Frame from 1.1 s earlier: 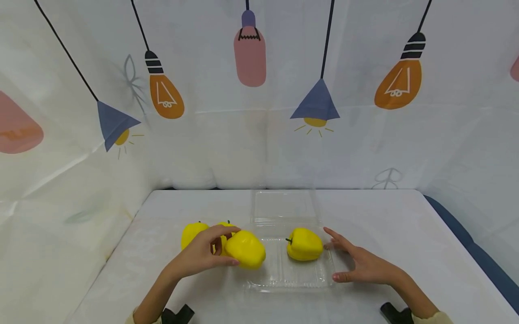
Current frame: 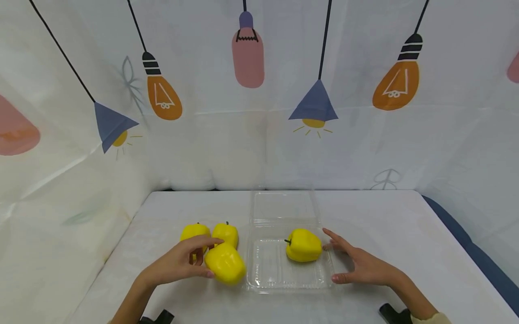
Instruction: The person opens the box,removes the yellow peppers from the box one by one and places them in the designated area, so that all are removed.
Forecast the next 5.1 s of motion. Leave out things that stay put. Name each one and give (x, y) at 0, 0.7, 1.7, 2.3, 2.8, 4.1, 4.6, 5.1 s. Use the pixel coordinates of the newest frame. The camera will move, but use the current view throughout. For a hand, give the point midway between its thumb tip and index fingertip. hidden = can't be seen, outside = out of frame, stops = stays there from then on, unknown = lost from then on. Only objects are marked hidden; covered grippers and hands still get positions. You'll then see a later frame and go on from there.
yellow bell pepper: (225, 264) (220, 272) (220, 280) stops
left hand: (217, 263) (212, 268) (214, 277) (216, 275) (216, 277) (218, 272) (219, 267) (229, 252)

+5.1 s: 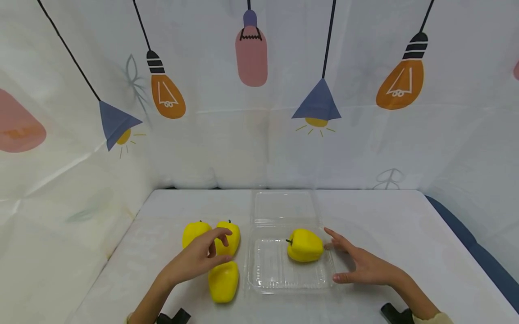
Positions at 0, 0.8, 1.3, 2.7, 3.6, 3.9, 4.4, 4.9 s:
left hand: (231, 250) (254, 243) (268, 241) (288, 241) (294, 245) (296, 247) (300, 248) (303, 250)

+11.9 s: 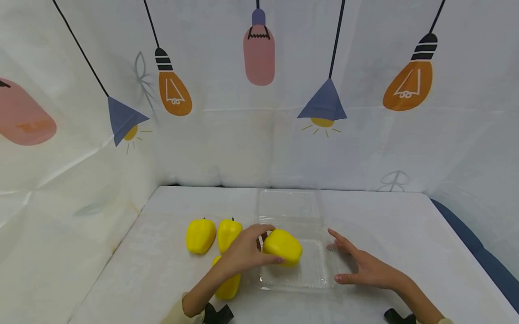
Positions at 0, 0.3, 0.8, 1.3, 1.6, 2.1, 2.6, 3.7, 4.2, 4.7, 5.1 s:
yellow bell pepper: (282, 248) (279, 247) (271, 245) (263, 242) (258, 239) (246, 238) (236, 239) (209, 242) (201, 251) (193, 260) (190, 265)
left hand: (280, 248) (277, 247) (269, 246) (260, 243) (254, 240) (241, 238) (230, 240) (203, 243) (191, 250) (183, 257) (179, 261)

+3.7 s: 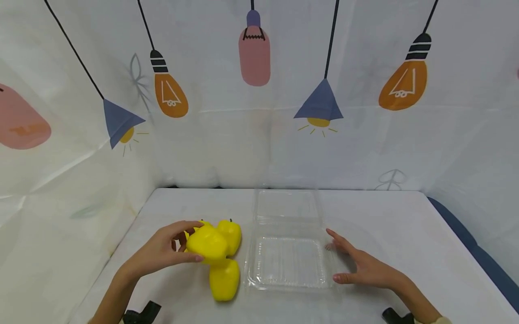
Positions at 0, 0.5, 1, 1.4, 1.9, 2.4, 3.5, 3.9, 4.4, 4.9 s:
yellow bell pepper: (207, 244) (198, 253) (190, 262) (187, 267) (188, 278) (192, 281) stops
left hand: (200, 245) (189, 252) (181, 259) (176, 264) (179, 274) (184, 278) (183, 272) (182, 275) (185, 272) (185, 271)

